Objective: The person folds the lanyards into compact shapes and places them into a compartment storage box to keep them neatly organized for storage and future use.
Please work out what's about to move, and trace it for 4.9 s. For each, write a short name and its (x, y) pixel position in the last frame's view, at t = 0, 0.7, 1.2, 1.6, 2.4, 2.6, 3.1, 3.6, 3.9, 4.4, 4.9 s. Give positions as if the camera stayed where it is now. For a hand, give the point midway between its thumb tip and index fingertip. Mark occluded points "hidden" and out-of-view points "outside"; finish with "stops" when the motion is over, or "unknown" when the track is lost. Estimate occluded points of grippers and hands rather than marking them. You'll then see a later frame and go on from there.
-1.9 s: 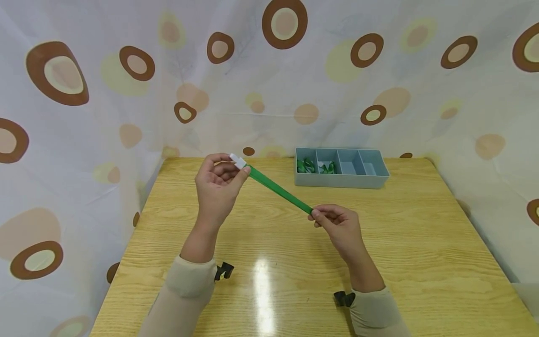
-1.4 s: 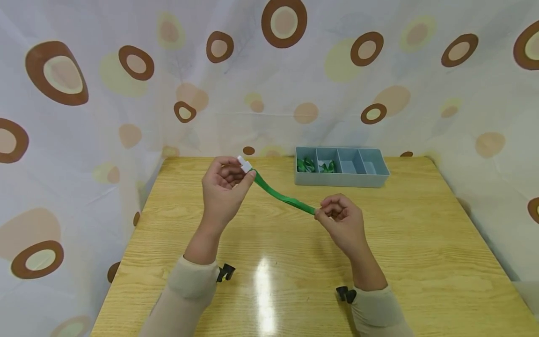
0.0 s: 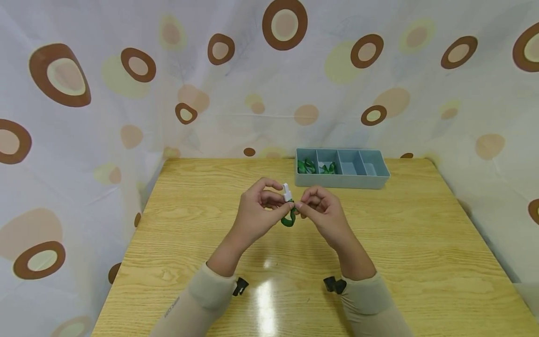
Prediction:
left hand: (293, 197) (296, 198) (297, 200) (296, 199) (286, 189) (285, 188) (292, 200) (294, 203) (292, 200) (291, 205) (288, 198)
right hand: (305, 202) (304, 206) (305, 207) (302, 206) (296, 220) (296, 216) (300, 207) (297, 214) (292, 217) (294, 225) (299, 213)

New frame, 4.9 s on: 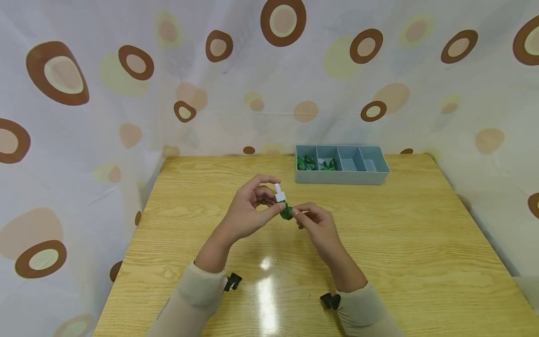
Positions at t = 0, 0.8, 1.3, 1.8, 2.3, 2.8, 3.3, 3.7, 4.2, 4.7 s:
green lanyard with white clip: (285, 206) (289, 214) (289, 218) (298, 204) (301, 206) (287, 204) (280, 201) (276, 198) (280, 207) (279, 208)
left hand: (288, 195) (294, 202) (296, 207) (297, 200) (297, 199) (292, 193) (283, 184) (277, 181) (282, 188) (283, 189)
right hand: (299, 210) (298, 210) (298, 211) (303, 202) (298, 200) (294, 204) (289, 217) (289, 225) (293, 229) (292, 231)

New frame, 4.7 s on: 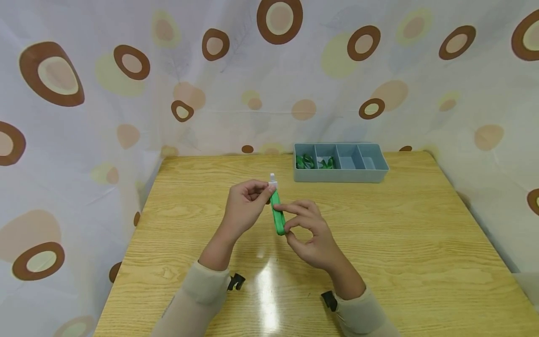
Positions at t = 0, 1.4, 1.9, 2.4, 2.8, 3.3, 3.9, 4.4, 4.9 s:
green lanyard with white clip: (277, 207) (280, 202) (281, 204) (283, 207) (285, 207) (285, 203) (287, 206) (288, 205) (290, 211)
left hand: (281, 188) (285, 193) (286, 195) (287, 200) (290, 202) (288, 197) (291, 200) stops
right hand: (291, 230) (290, 213) (289, 211) (291, 210) (298, 209) stops

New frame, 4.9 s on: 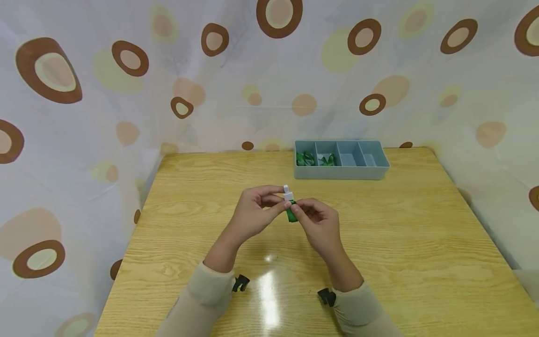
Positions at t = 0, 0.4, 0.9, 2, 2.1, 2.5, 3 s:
green lanyard with white clip: (291, 207) (291, 209) (317, 183) (349, 153) (348, 153) (346, 151) hidden
left hand: (294, 197) (295, 198) (289, 199) (296, 177) (301, 173) (308, 168) unknown
right hand: (299, 207) (298, 209) (322, 183) (352, 152) stops

